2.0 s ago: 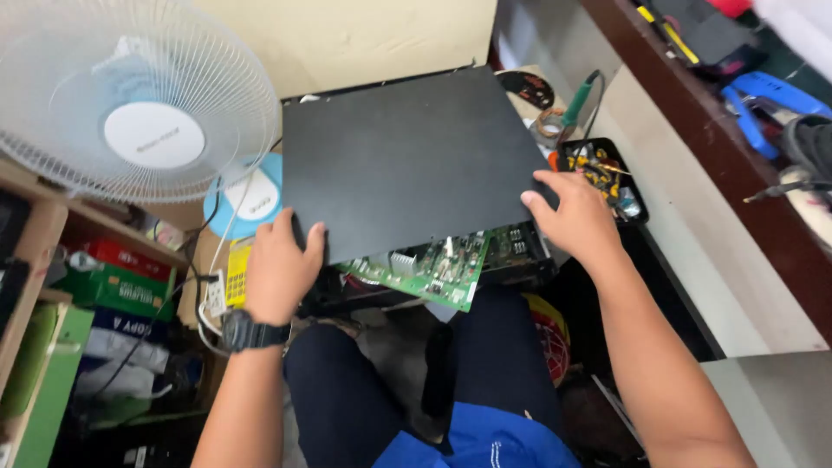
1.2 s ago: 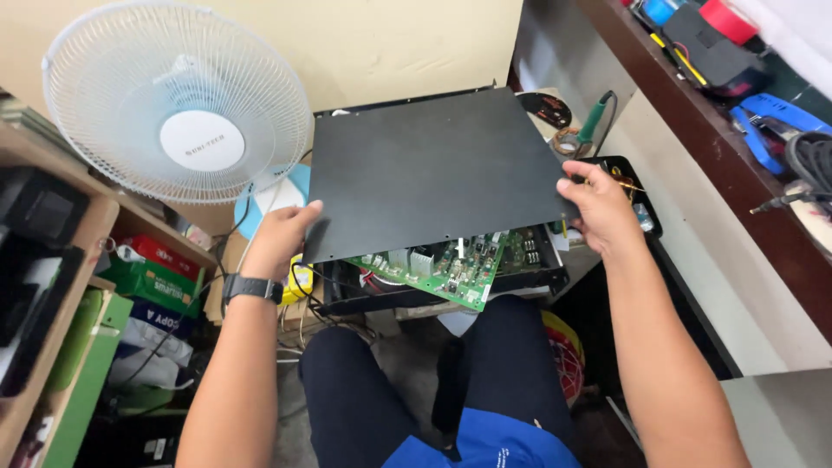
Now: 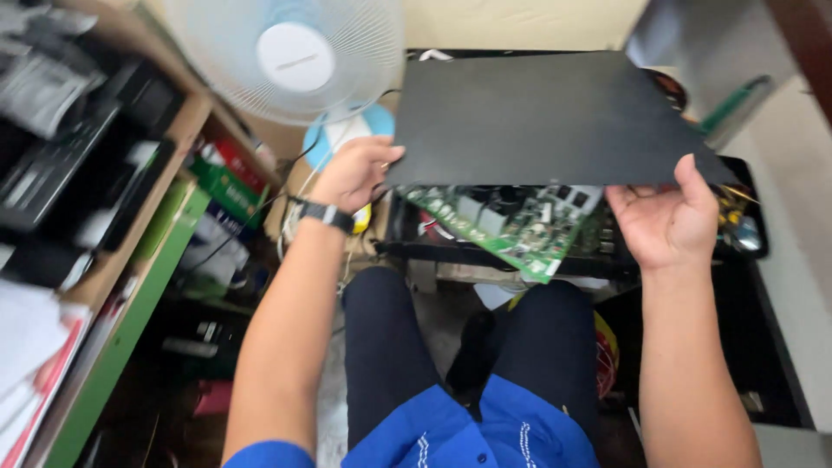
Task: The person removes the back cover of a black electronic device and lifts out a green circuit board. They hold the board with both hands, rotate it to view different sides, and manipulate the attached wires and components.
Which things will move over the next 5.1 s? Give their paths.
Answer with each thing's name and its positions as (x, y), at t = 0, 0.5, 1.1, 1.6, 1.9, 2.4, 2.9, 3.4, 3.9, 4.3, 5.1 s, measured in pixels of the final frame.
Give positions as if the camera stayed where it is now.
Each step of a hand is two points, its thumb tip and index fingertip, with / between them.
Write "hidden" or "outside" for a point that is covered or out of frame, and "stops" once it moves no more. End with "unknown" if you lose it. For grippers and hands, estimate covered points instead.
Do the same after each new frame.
black metal cover panel: (536, 122) (534, 132) (536, 134) (547, 113) (566, 45) outside outside outside outside outside outside
left hand: (401, 152)/(396, 139) (400, 194)/(399, 184) (431, 224)/(457, 192) (446, 197)/(466, 179) (450, 125)/(471, 106) outside outside outside outside outside outside
right hand: (682, 156)/(664, 139) (638, 178)/(637, 153) (638, 177)/(638, 155) (661, 170)/(660, 140) (712, 78)/(708, 57) outside outside outside outside outside outside

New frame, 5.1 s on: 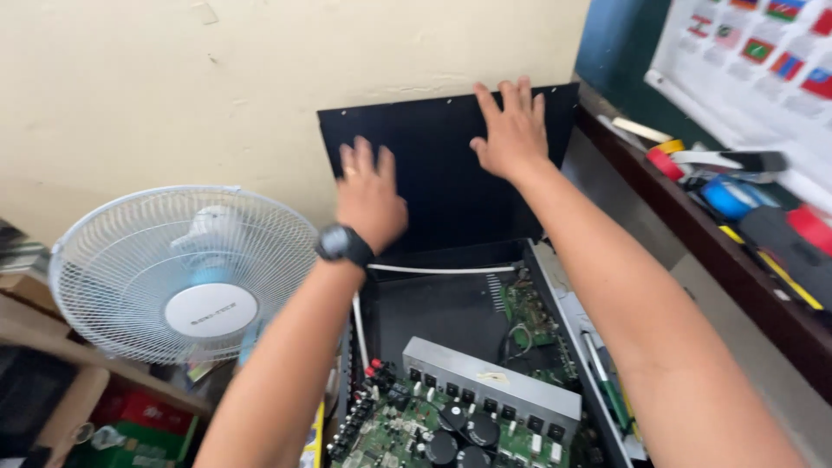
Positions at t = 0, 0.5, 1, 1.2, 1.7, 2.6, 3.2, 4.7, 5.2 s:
black metal cover panel: (445, 175) (443, 167) (446, 262) stops
green circuit board with heatsink: (468, 416) (468, 416) (468, 416) (468, 416) (468, 416) (455, 423) (455, 388) (477, 359) (477, 360)
left hand: (396, 203)/(384, 147) (435, 284)/(424, 244) (415, 354)/(413, 324) (392, 427)/(387, 393) outside/(308, 458) (343, 460)/(310, 432) (346, 400)/(322, 376) (477, 382)/(467, 375) (466, 376)/(465, 379)
right hand: (473, 140)/(479, 84) (462, 140)/(472, 88) (495, 270)/(489, 239) (527, 355)/(516, 328) outside outside outside/(561, 459) (556, 437)/(560, 421) (544, 443)/(556, 365)

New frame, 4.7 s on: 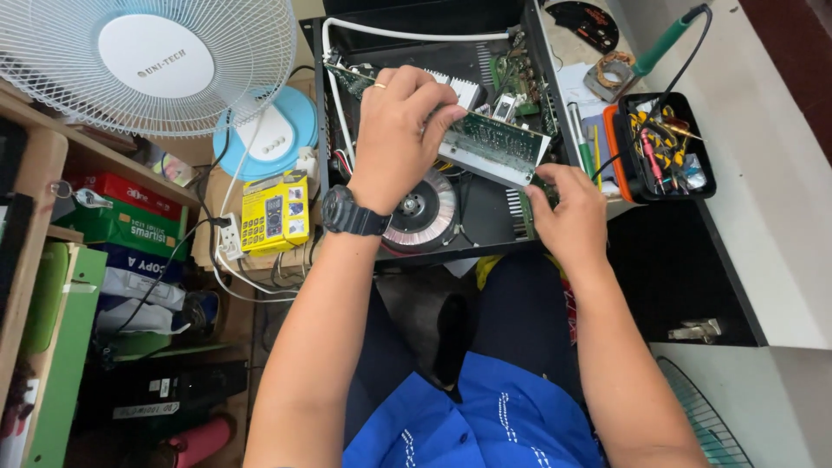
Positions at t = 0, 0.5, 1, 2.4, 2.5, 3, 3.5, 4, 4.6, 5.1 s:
green circuit board with heatsink: (462, 124) (462, 126) (451, 124) (430, 85) (434, 96) (444, 120) (453, 125) (463, 123) (499, 90) (493, 93)
left hand: (462, 105)/(453, 103) (452, 99)/(450, 106) (423, 90)/(426, 94) (399, 210)/(388, 171) (406, 216)/(396, 181) (407, 219)/(403, 193) (410, 223)/(406, 199) (417, 227)/(401, 190) (442, 248)/(401, 174) (435, 252)/(435, 180)
right hand: (530, 186)/(536, 173) (517, 195)/(542, 122) (508, 191)/(530, 140) (494, 159)/(530, 102) (493, 178)/(528, 126) (496, 218)/(537, 170) (501, 223)/(537, 177) (504, 220)/(545, 170) (524, 183)/(557, 150) (519, 176)/(562, 144)

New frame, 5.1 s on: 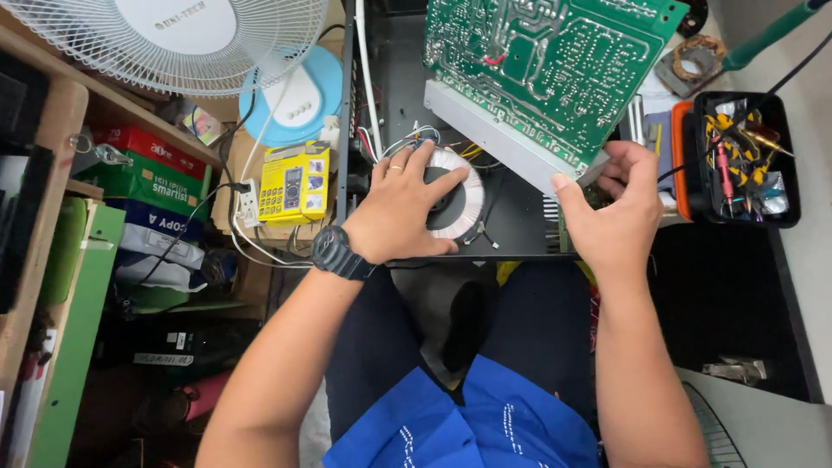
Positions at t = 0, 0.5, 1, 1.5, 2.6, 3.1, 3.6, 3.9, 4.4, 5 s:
green circuit board with heatsink: (539, 78) (540, 79) (545, 67) (546, 67) (537, 66) (544, 62) (547, 68) (547, 70) (541, 65) (540, 62)
left hand: (451, 252)/(461, 172) (452, 255)/(469, 164) (410, 197)/(417, 143) (419, 144)/(420, 173) (429, 128)/(423, 175) (428, 108)/(439, 160) (448, 122)/(415, 156) (434, 92)/(438, 155) (449, 154)/(448, 157) (441, 159)/(449, 156)

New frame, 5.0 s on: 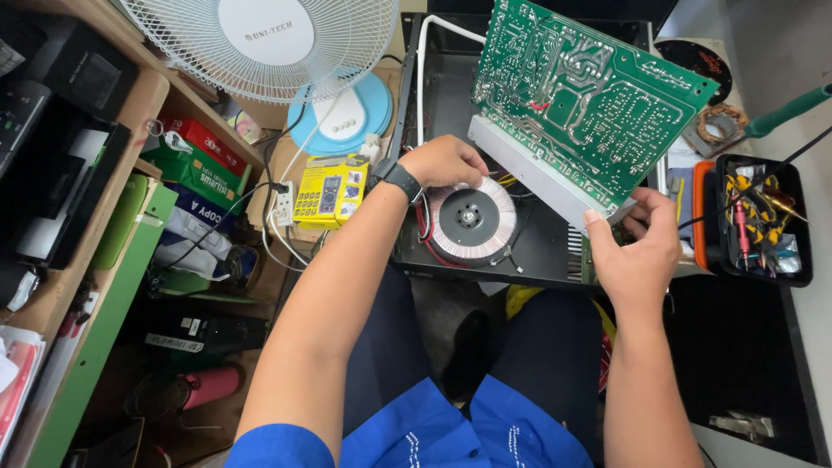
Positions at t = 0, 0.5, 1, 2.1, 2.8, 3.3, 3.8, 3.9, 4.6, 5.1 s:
green circuit board with heatsink: (582, 107) (581, 113) (579, 114) (585, 112) (577, 119) (578, 116) (574, 112) (575, 112) (565, 133) (513, 150)
left hand: (478, 182)/(485, 180) (482, 187)/(485, 178) (483, 182)/(485, 177) (459, 198)/(457, 175) (507, 288)/(502, 261) (530, 223)/(506, 191) (573, 169)/(542, 181) (569, 175)/(538, 186) (520, 205)/(521, 203) (486, 220)/(505, 208)
right hand: (592, 214)/(634, 193) (589, 220)/(637, 198) (588, 220)/(638, 196) (595, 218)/(636, 197) (592, 224)/(642, 200) (590, 219)/(641, 196) (584, 218)/(640, 193) (585, 220)/(640, 194) (519, 279)/(571, 258) (548, 225)/(525, 206)

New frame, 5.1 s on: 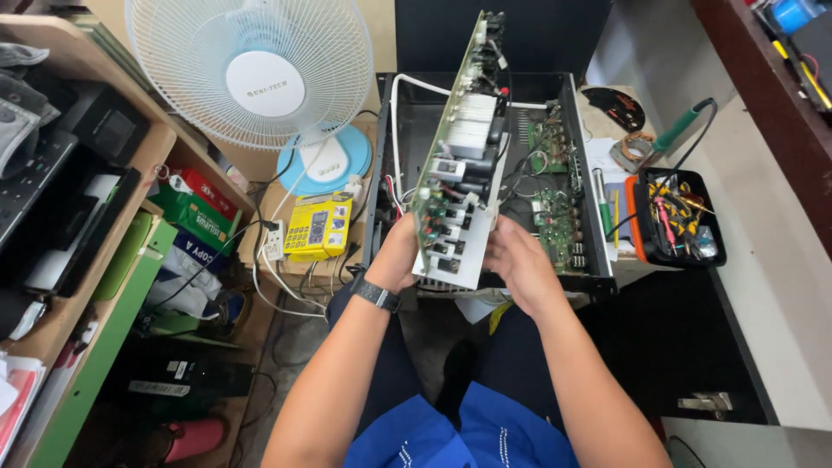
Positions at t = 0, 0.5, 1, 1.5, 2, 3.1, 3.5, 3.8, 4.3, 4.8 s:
green circuit board with heatsink: (465, 162) (476, 169) (515, 167) (470, 178) (460, 183) (468, 197) stops
left hand: (448, 216)/(463, 207) (463, 229)/(474, 222) (417, 191)/(427, 182) (385, 181)/(398, 161) (381, 200)/(383, 173) (398, 222)/(391, 199) (391, 222)/(392, 207) stops
right hand: (502, 224)/(483, 212) (501, 220)/(486, 210) (530, 213)/(522, 207) (523, 211)/(530, 189) (511, 218)/(530, 177) (534, 222)/(536, 182) (533, 224)/(535, 182) (533, 225)/(535, 182) (539, 222)/(541, 186) (540, 223)/(540, 182)

